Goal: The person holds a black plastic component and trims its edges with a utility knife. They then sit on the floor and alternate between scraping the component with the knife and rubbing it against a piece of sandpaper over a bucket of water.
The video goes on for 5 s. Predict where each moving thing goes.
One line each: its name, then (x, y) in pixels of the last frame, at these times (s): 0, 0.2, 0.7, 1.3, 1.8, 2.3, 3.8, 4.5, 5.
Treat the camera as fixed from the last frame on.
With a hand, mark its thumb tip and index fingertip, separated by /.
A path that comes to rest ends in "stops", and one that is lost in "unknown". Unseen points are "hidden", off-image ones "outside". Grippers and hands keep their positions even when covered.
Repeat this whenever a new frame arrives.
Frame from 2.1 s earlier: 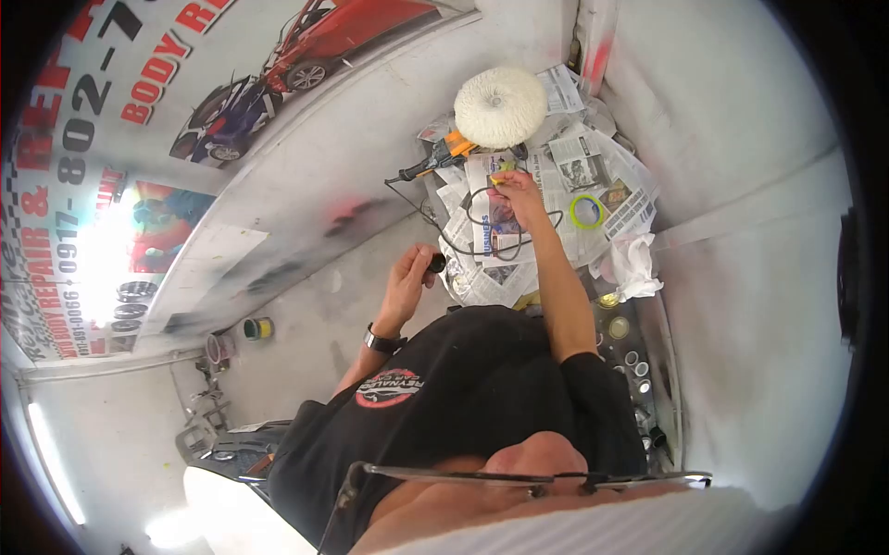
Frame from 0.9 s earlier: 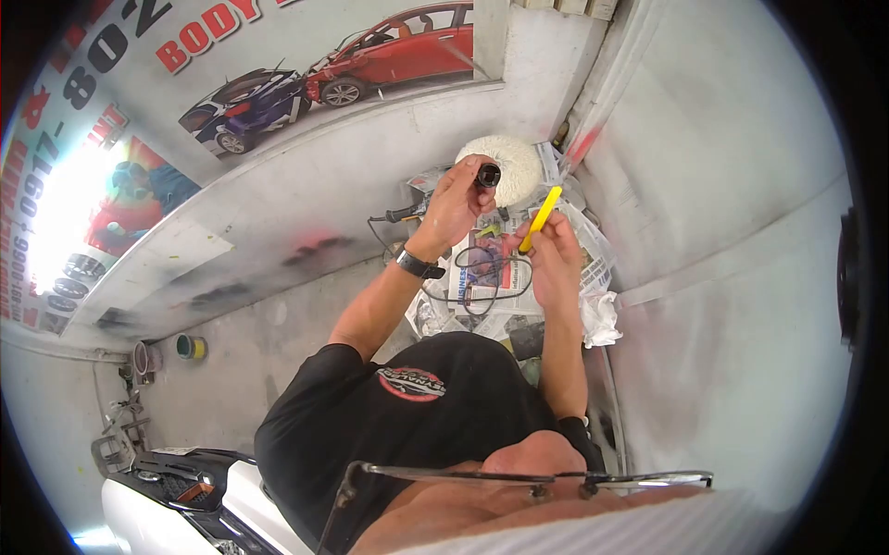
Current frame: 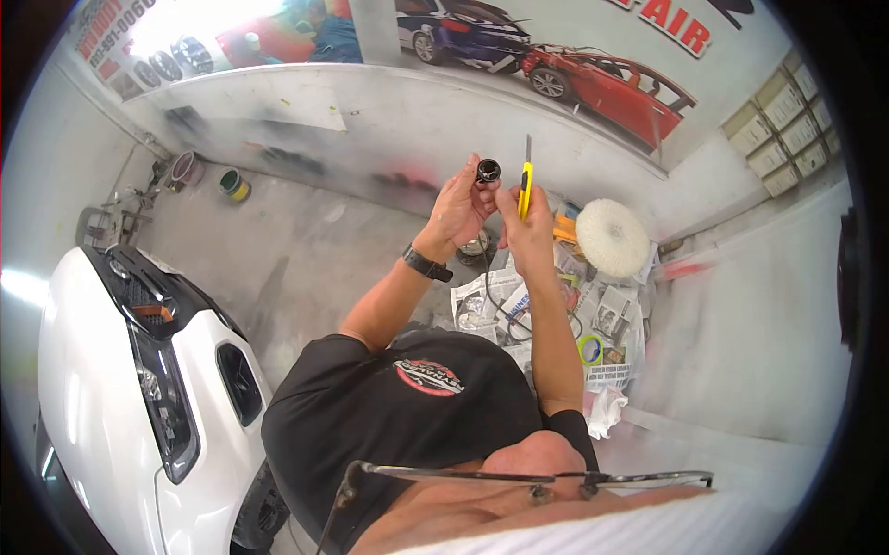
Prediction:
black cylindrical plastic component: (488, 172) (464, 174) (433, 207) (437, 237) (467, 327) (497, 423) (497, 532) hidden hidden
yellow utility knife: (526, 187) (507, 195) (459, 243) (445, 280) (543, 362) (496, 494) (463, 523) outside outside
left hand: (470, 155)/(485, 175) (446, 156)/(459, 184) (419, 193)/(433, 211) (426, 221)/(445, 233) (476, 324)/(468, 323) (515, 428)/(498, 427) (509, 535)/(491, 531) outside outside
right hand: (504, 189)/(508, 197) (509, 194)/(495, 194) (454, 220)/(451, 222) (444, 241)/(444, 251) (566, 342)/(559, 344) (528, 489)/(521, 485) (485, 533)/(483, 529) outside outside

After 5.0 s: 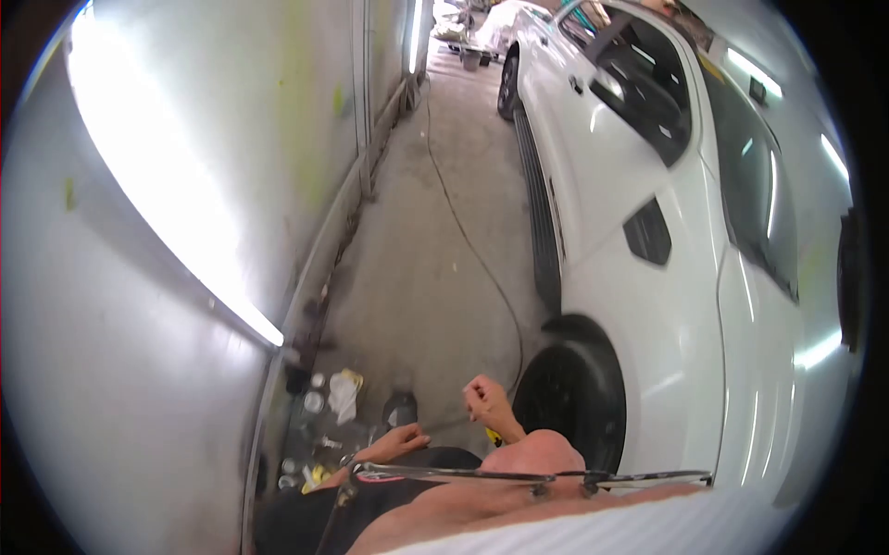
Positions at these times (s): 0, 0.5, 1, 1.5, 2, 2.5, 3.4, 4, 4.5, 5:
black cylindrical plastic component: hidden (415, 237) (442, 120) (454, 69) (466, 51) (465, 45) (468, 40) (469, 38) (474, 40) (479, 42)
yellow utility knife: (492, 434) (480, 244) (488, 115) (487, 84) (487, 59) (482, 42) (490, 35) (493, 36) stops
left hand: (425, 437)/(417, 442) (417, 225)/(414, 240) (450, 114)/(452, 122) (453, 66)/(455, 71) (464, 49)/(465, 52) (464, 42)/(465, 46) (449, 68)/(447, 69) (468, 38)/(468, 38) (469, 58)/(468, 58) (479, 42)/(479, 43)
right hand: (467, 389)/(469, 394) (460, 212)/(461, 217) (474, 98)/(475, 103) (479, 76)/(480, 79) (479, 52)/(480, 54) (477, 38)/(477, 39) (486, 32)/(485, 33) (494, 34)/(493, 35) (503, 30)/(503, 31) (497, 38)/(497, 38)

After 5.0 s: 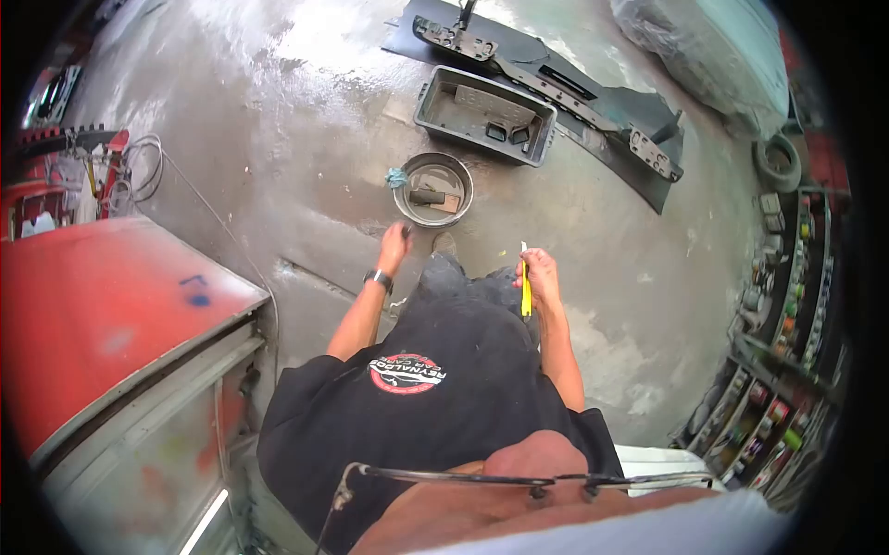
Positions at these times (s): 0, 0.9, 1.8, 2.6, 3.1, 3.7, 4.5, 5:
black cylindrical plastic component: (407, 230) (462, 204) (452, 180) (472, 191) stops
yellow utility knife: (526, 287) (521, 199) (497, 216) (495, 208) (493, 211) stops
left hand: (401, 232)/(406, 238) (451, 201)/(463, 203) (443, 175)/(453, 177) (459, 185)/(473, 188) stops
right hand: (525, 252)/(522, 256) (502, 185)/(505, 191) (484, 202)/(486, 204) (482, 191)/(484, 195) stops

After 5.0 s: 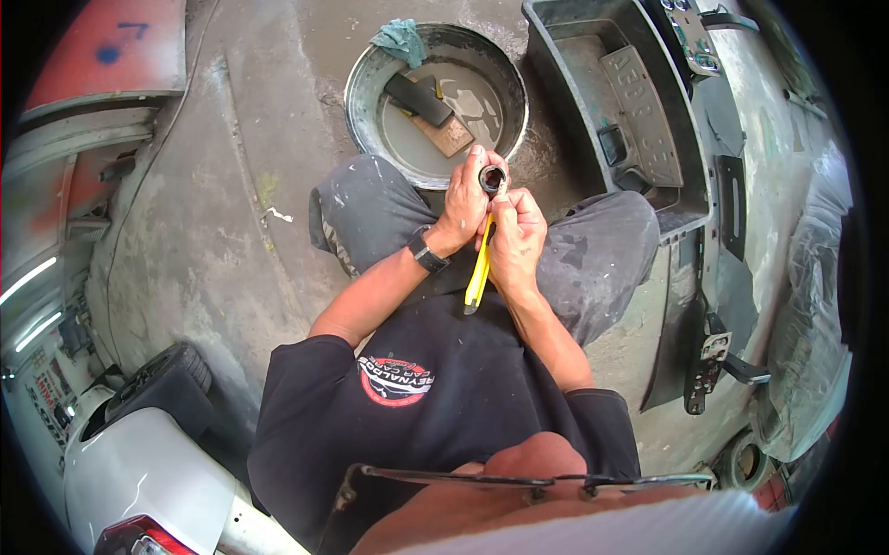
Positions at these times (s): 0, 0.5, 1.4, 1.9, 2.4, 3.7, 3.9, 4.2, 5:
yellow utility knife: (481, 266) (479, 264) (481, 267) (487, 258) (487, 257) (516, 219) (505, 228) (500, 231) (501, 263)
right hand: (500, 194)/(495, 209) (505, 196)/(497, 209) (498, 194)/(494, 210) (503, 192)/(497, 206) (498, 197)/(492, 209) (516, 220)/(519, 227) (506, 230)/(514, 233) (508, 233)/(510, 238) (499, 207)/(497, 220)

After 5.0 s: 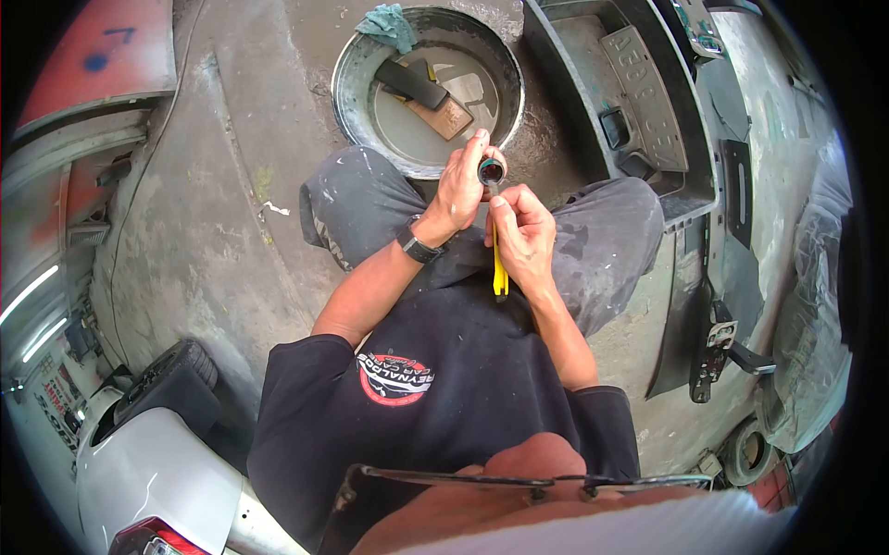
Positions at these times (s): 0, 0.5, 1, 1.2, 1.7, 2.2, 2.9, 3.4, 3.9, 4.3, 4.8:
yellow utility knife: (499, 257) (497, 265) (495, 259) (496, 260) (502, 264) (498, 267) (492, 221) (513, 277) (518, 267) (511, 268) (498, 267)
left hand: (476, 131)/(495, 173) (475, 133)/(493, 174) (469, 133)/(493, 173) (459, 131)/(493, 169) (470, 133)/(493, 173) (468, 135)/(493, 174) (461, 130)/(492, 170) (458, 131)/(490, 161) (475, 137)/(496, 167) (472, 139)/(494, 173) (456, 141)/(486, 174)
right hand: (495, 198)/(493, 211) (494, 203)/(496, 213) (494, 188)/(488, 206) (500, 189)/(493, 206) (502, 196)/(499, 214) (498, 195)/(493, 214) (494, 226)/(503, 228) (510, 204)/(513, 213) (508, 194)/(504, 208) (500, 196)/(495, 212) (495, 193)/(486, 210)

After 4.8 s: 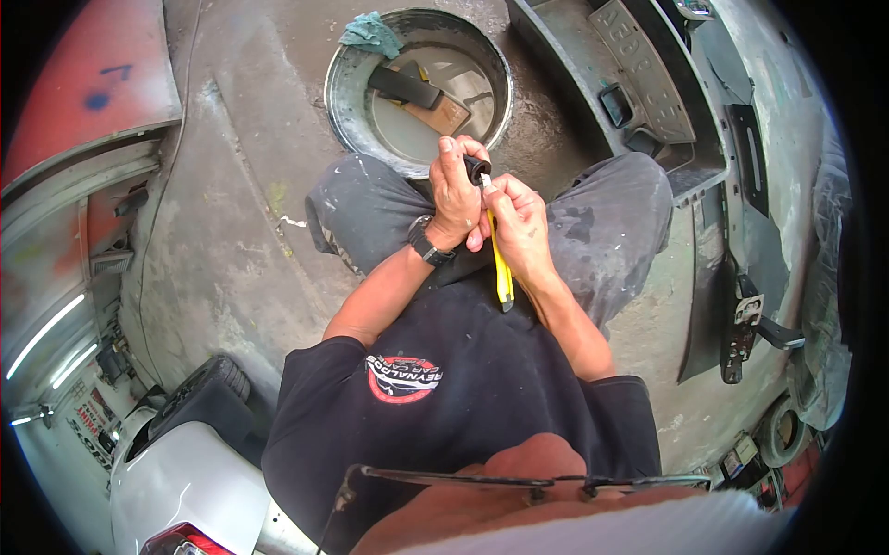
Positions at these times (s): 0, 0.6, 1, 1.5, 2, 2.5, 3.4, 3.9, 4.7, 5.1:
yellow utility knife: (500, 258) (510, 250) (497, 210) (504, 233) (510, 254) (494, 247) (508, 255) (509, 263) (509, 254) (501, 240)
left hand: (442, 138)/(479, 166) (433, 134)/(476, 161) (441, 133)/(479, 163) (436, 123)/(476, 155) (443, 121)/(482, 158) (445, 126)/(484, 164) (448, 132)/(485, 165) (443, 124)/(483, 163) stops
right hand: (489, 184)/(482, 203) (508, 184)/(501, 198) (495, 214)/(503, 210) (486, 219)/(494, 219) (491, 180)/(486, 195) (483, 182)/(478, 200) (493, 192)/(487, 211) (488, 187)/(485, 203) (487, 182)/(482, 194) (491, 180)/(482, 194)

